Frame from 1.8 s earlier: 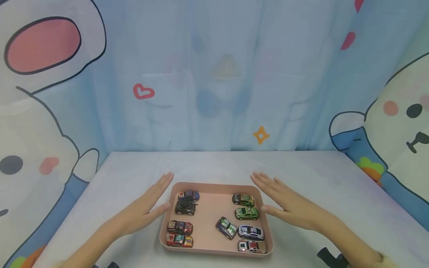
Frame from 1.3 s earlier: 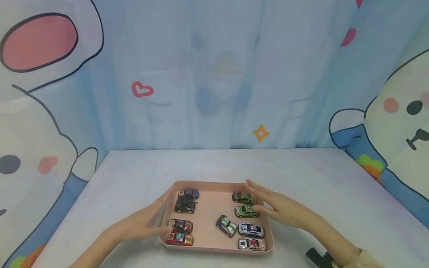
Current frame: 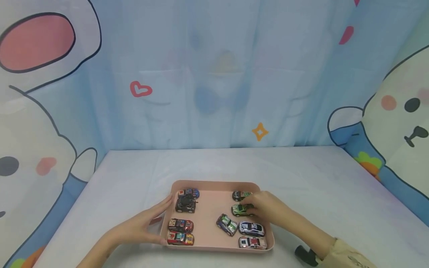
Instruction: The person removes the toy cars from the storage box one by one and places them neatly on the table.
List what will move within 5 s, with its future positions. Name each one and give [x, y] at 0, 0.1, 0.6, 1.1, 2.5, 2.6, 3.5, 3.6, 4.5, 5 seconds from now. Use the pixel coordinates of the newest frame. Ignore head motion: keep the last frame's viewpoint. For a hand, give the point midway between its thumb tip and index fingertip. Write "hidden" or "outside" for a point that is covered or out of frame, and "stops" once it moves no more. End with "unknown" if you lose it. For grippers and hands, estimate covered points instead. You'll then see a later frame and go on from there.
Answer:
bright green toy car: [243, 211] [241, 209] [252, 190] [272, 186] [271, 197] stops
white and blue toy car: [251, 229] [251, 229] [251, 229] [251, 229] [251, 229] [251, 229] [249, 227] [249, 227] [262, 201] [274, 199]
right hand: [254, 207] [253, 206] [265, 188] [284, 184] [274, 199] [268, 210] [260, 226] [260, 226] [272, 200] [285, 198]

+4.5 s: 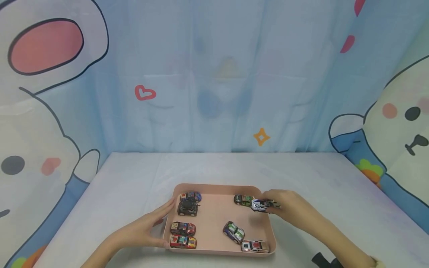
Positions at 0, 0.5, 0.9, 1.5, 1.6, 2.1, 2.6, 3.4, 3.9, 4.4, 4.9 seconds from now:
white and blue toy car: [263, 205] [275, 203] [278, 211] stops
white and red toy car: [255, 246] [255, 246] [255, 246] [255, 246] [255, 246] [255, 246] [251, 245] [250, 246] [253, 244] [264, 228] [280, 217]
right hand: [273, 205] [285, 203] [287, 209] [285, 212] [285, 212] [280, 210] [265, 243] [262, 245] [265, 241] [275, 227] [291, 217]

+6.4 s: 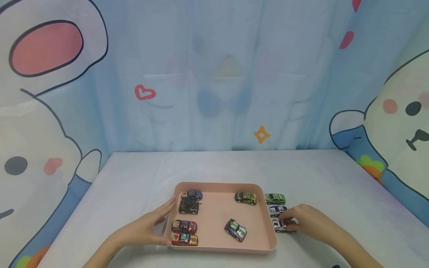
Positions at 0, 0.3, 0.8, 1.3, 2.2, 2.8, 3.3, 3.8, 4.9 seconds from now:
green and purple toy car: [235, 230] [235, 230] [235, 230] [235, 230] [234, 228] [235, 223] [261, 207] [283, 220] [289, 238]
right hand: [292, 225] [292, 220] [272, 210] [249, 217] [241, 225] [246, 221] [269, 205] [296, 218] [299, 237]

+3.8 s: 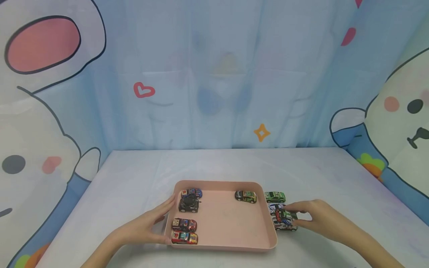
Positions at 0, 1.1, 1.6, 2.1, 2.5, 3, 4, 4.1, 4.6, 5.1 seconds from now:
green and purple toy car: [283, 219] [289, 237] stops
black, green and orange toy car: [245, 196] [245, 196] [245, 196] [245, 196] [245, 196] [245, 196] [245, 196] [245, 196] [246, 192] [256, 181]
right hand: [296, 217] [299, 235] [299, 238] [297, 232] [278, 198] [259, 189] [258, 194] [258, 194] [260, 191] [270, 181]

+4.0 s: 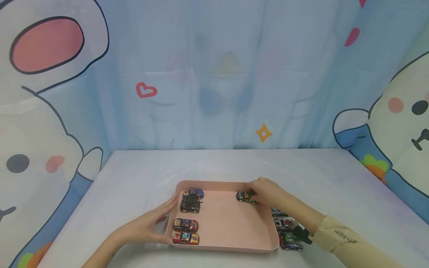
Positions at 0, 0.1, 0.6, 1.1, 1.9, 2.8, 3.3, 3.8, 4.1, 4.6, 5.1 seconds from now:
black, green and orange toy car: [247, 197] [247, 196] [248, 193] [258, 182] [272, 182] [271, 187] stops
right hand: [260, 195] [260, 195] [261, 191] [272, 182] [284, 180] [281, 185] [282, 179] [277, 191] [275, 214] [275, 221] [275, 222]

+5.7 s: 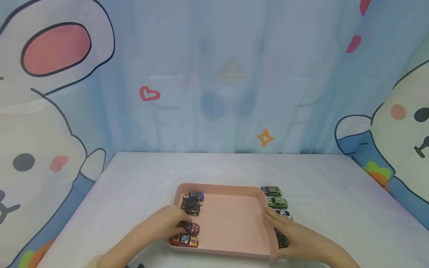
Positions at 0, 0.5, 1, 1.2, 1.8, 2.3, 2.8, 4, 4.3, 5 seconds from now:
red and dark blue toy car: [189, 228] [195, 223] [166, 190] [161, 188] [165, 191] stops
dark toy tank: [191, 205] [191, 205] [191, 205] [191, 205] [191, 205] [191, 205] [191, 205] [197, 209] [199, 209] [201, 211]
left hand: [202, 225] [208, 220] [180, 189] [175, 187] [179, 189] [179, 191] [178, 189] [208, 205] stops

